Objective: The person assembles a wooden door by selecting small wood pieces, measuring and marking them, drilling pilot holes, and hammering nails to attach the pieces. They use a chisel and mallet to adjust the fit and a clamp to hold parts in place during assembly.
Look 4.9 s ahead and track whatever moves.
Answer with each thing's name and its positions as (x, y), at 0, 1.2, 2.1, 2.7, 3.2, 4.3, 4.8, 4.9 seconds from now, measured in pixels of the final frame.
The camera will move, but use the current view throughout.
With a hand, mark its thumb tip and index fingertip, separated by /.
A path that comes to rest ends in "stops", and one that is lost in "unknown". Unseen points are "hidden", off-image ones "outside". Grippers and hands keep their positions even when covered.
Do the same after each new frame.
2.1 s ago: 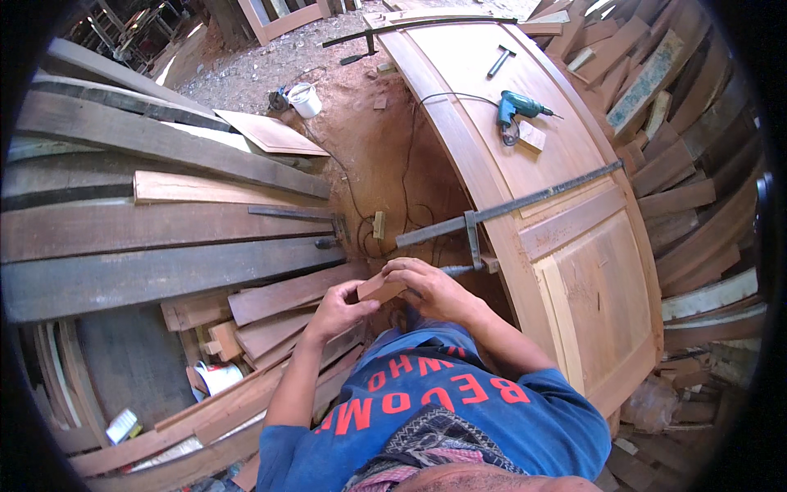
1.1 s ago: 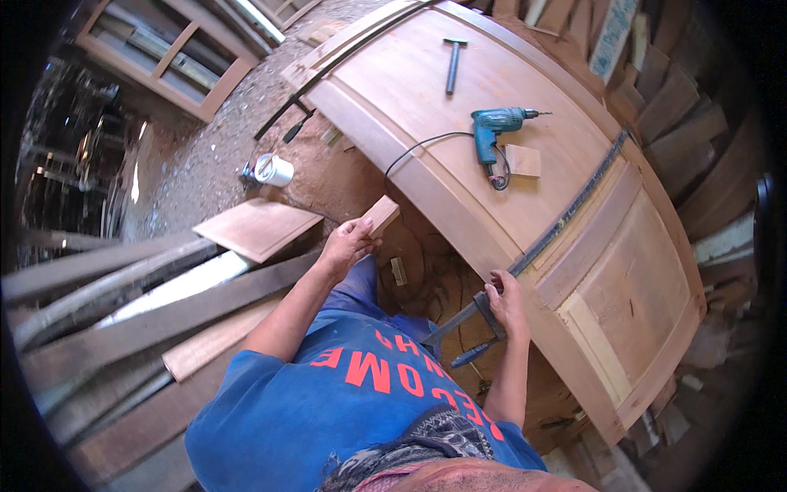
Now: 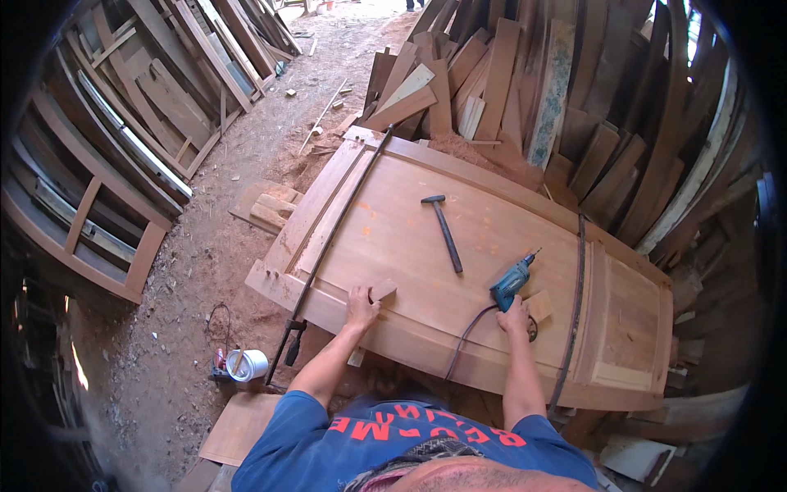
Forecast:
teal corded electric drill: (510, 284) (437, 281) (402, 281) (398, 279) (395, 273) (412, 280) (398, 315) (396, 312)
right hand: (502, 318)/(519, 300) (451, 311)/(460, 308) (417, 305)/(429, 301) (424, 302)/(430, 296) (428, 289)/(432, 283) (441, 298)/(443, 293) (426, 346)/(429, 333) (428, 341)/(429, 328)

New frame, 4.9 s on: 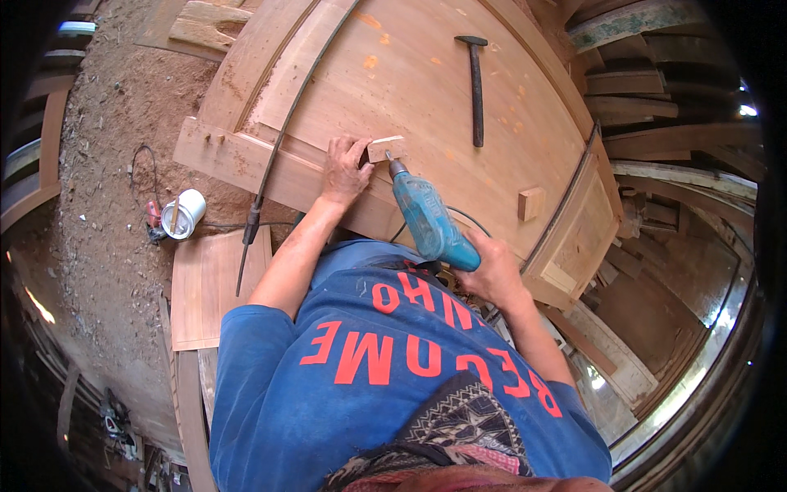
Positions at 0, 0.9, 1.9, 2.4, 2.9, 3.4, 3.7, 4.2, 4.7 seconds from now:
teal corded electric drill: (428, 220) (458, 168) (444, 147) (434, 209) (440, 149) (444, 200) (439, 190) (454, 177) (436, 180)
right hand: (459, 263)/(462, 246) (501, 202)/(496, 189) (493, 176)/(492, 165) (460, 251)/(462, 236) (492, 176)/(489, 165) (471, 240)/(471, 226) (481, 221)/(478, 209) (489, 213)/(486, 199) (475, 214)/(477, 199)

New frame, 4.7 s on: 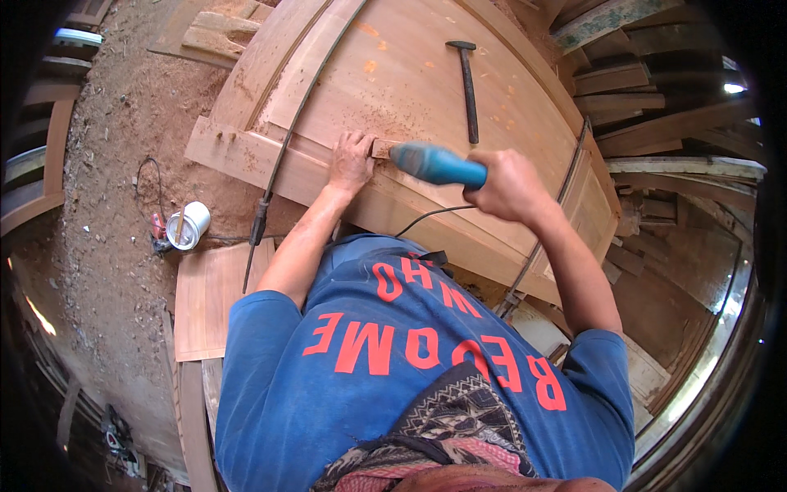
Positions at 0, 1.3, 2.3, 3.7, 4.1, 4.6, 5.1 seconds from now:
small rectangular wood block: (385, 149) (391, 143) (408, 168) stops
teal corded electric drill: (435, 165) (499, 205) (503, 253) (471, 216) (486, 188) (477, 200) (474, 216)
left hand: (368, 156)/(375, 138) (382, 148)/(374, 144) (386, 168)/(405, 145) (392, 169)/(401, 154) stops
right hand: (474, 193)/(475, 181) (497, 250)/(504, 254) (483, 283)/(488, 268) (467, 248)/(473, 239) (481, 217)/(487, 210) (478, 225)/(484, 218) (473, 247)/(480, 229)

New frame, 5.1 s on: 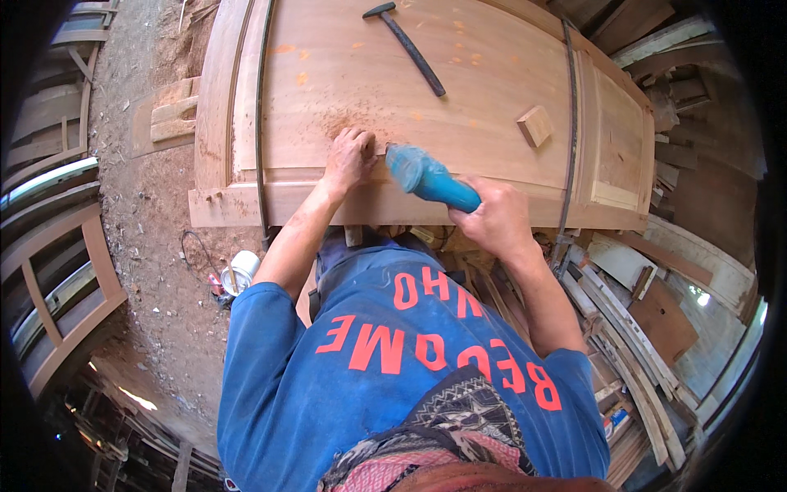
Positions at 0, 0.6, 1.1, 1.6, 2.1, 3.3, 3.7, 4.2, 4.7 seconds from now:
small rectangular wood block: (379, 148) (374, 130) (390, 140) stops
teal corded electric drill: (428, 177) (591, 253) (567, 345) (526, 356) (546, 288) (518, 255) stops
left hand: (372, 159)/(372, 138) (371, 144)/(346, 128) (427, 187)/(429, 165) (495, 196)/(503, 185) (522, 213)/(528, 185) (520, 221)/(529, 199) (416, 281)/(411, 284) (426, 332)/(419, 322) (419, 347)/(413, 338)
right hand: (460, 207)/(461, 185) (577, 283)/(574, 284) (557, 353)/(553, 353) (519, 359)/(514, 359) (536, 295)/(541, 290) (500, 270)/(497, 267) (488, 315)/(484, 310) (513, 307)/(508, 299) (516, 326)/(504, 316)

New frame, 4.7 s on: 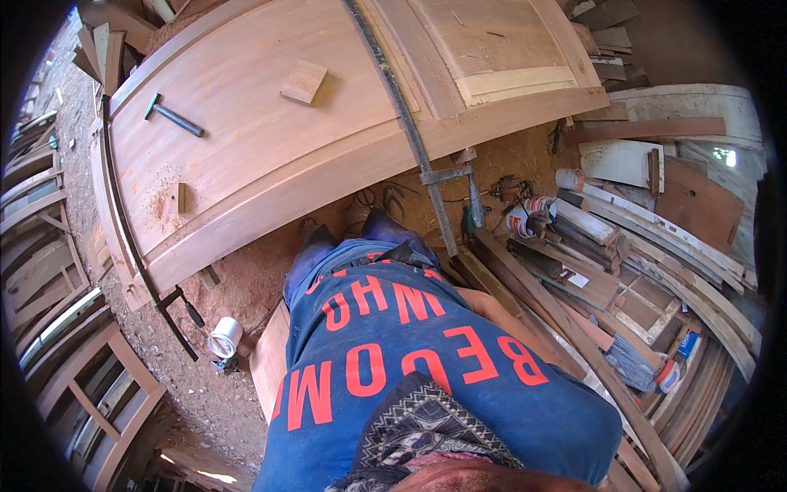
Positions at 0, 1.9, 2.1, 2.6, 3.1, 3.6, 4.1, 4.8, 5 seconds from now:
long grey steel bar clamp: (412, 133) (402, 117) (399, 113) (398, 122) stops
left hand: (315, 366)/(315, 357) (280, 273)/(275, 269) (279, 266)/(274, 261) (282, 271)/(278, 268) (280, 267)/(276, 264) (281, 273)/(276, 269) (286, 269)/(281, 264) stops
right hand: (438, 310)/(427, 301) (455, 201)/(454, 199) (455, 197)/(458, 199) (449, 197)/(454, 195) (454, 194)/(458, 196) (451, 197)/(459, 198) (461, 196)/(460, 198) (457, 203)/(469, 191) (457, 201)/(468, 195)

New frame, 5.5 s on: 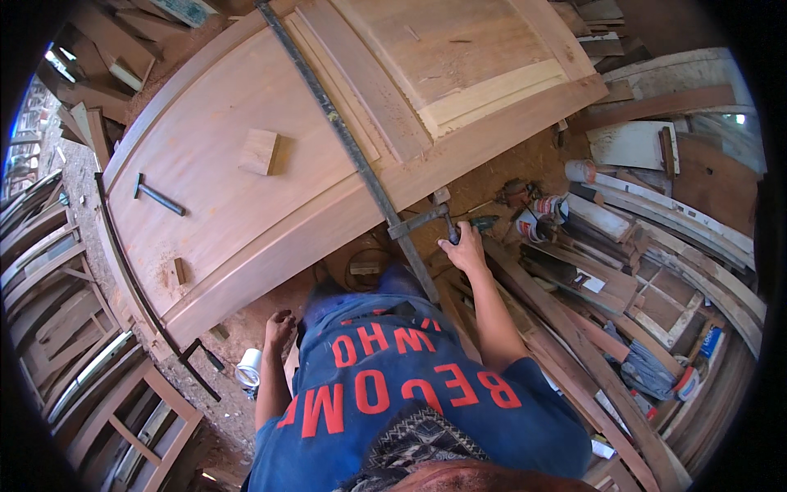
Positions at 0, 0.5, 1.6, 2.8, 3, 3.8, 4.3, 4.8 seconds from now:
long grey steel bar clamp: (368, 176) (365, 179) (362, 170) (495, 329) (483, 363) (442, 376) hidden hidden
left hand: (292, 316)/(291, 311) (303, 329)/(303, 324) (319, 287)/(316, 281) (539, 284)/(532, 285) (511, 347)/(503, 348) (452, 332)/(458, 324) (377, 285)/(380, 274) (315, 297)/(316, 274)
right hand: (444, 241)/(460, 225) (446, 241)/(458, 228) (404, 242)/(395, 249) (442, 391)/(443, 389) (420, 425)/(418, 426) (443, 401)/(452, 401) (490, 392)/(494, 393) (423, 271)/(425, 265)

